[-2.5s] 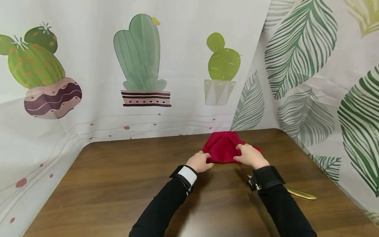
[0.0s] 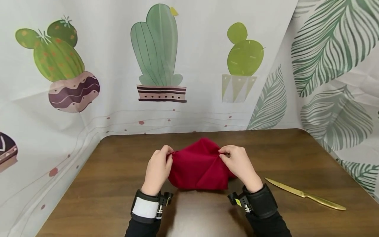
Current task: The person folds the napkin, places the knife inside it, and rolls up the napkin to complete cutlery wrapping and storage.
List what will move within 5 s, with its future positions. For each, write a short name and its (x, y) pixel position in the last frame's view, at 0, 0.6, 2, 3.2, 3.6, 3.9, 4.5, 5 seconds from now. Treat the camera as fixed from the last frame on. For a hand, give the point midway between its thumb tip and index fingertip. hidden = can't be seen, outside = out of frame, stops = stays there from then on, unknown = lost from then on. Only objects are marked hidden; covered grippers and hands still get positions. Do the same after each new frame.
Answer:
red cloth napkin: (200, 167) (201, 163) (204, 167) (200, 169) (197, 173) (218, 164) (223, 163) (199, 174)
left hand: (169, 153) (163, 153) (171, 165) (169, 162) (178, 163) (185, 163) (185, 163) (181, 169)
right hand: (217, 153) (225, 148) (224, 146) (219, 148) (198, 166) (191, 178) (199, 173) (204, 168)

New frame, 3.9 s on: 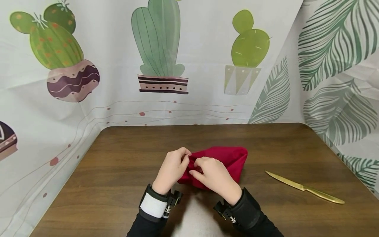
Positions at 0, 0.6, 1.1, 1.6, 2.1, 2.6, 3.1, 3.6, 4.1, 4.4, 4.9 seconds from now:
red cloth napkin: (220, 158) (225, 156) (201, 167) (203, 164) (193, 161) (200, 164) (194, 160) (196, 139) (194, 158) (193, 162) (192, 162)
left hand: (186, 156) (186, 156) (182, 161) (165, 152) (149, 148) (138, 144) (130, 140) (132, 139) (146, 157) (152, 169) (153, 162)
right hand: (192, 171) (200, 166) (205, 161) (227, 148) (246, 138) (265, 131) (272, 129) (262, 131) (251, 146) (247, 158) (238, 157)

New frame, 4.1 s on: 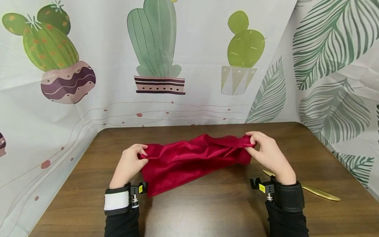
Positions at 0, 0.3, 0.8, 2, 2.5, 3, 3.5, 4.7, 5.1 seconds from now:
red cloth napkin: (192, 158) (190, 162) (189, 163) (183, 156) (186, 153) (188, 163) (186, 162) (184, 167) (184, 170)
left hand: (143, 158) (150, 170) (150, 163) (198, 169) (191, 165) (174, 160) (164, 166) (167, 174) (164, 178)
right hand: (248, 146) (244, 158) (235, 156) (198, 176) (207, 170) (222, 160) (224, 160) (219, 175) (218, 180)

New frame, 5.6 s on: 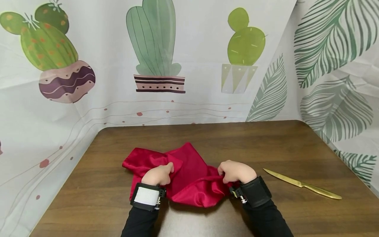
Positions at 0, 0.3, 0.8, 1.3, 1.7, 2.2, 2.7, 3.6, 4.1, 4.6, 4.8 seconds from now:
red cloth napkin: (185, 174) (187, 169) (192, 157) (190, 148) (193, 147) (196, 153) (192, 166) (200, 180) (202, 180) stops
left hand: (168, 176) (166, 161) (150, 140) (140, 131) (133, 132) (138, 133) (140, 168) (144, 202) (165, 160) (173, 150) (176, 150)
right hand: (222, 179) (223, 165) (241, 140) (251, 130) (259, 130) (250, 133) (243, 160) (242, 192) (235, 155) (234, 148) (229, 147)

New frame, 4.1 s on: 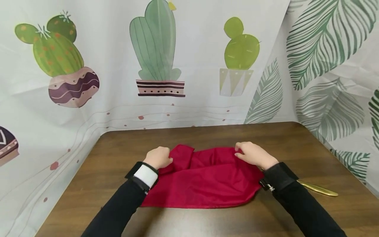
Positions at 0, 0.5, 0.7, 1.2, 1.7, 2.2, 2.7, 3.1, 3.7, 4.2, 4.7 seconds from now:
red cloth napkin: (203, 179) (203, 180) (204, 180) (203, 183) (199, 177) (196, 169) (197, 175) (197, 176) (198, 175) (201, 163) (201, 167)
left hand: (166, 160) (174, 152) (177, 152) (175, 149) (156, 141) (131, 134) (131, 165) (137, 179) (144, 150) (145, 133) (158, 161)
right hand: (234, 154) (234, 148) (229, 148) (229, 155) (240, 135) (256, 127) (259, 151) (251, 167) (241, 149) (251, 134) (242, 157)

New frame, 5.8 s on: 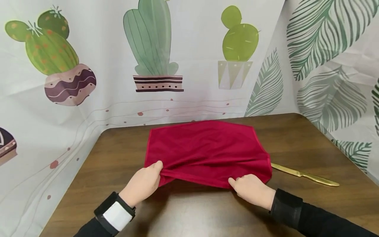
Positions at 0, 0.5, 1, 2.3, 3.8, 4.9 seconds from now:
red cloth napkin: (206, 154) (204, 155) (201, 160) (206, 174) (206, 164) (206, 163)
left hand: (156, 174) (143, 180) (138, 199) (161, 192) (163, 168) (163, 168)
right hand: (234, 185) (227, 178) (263, 181) (248, 188) (245, 132) (242, 121)

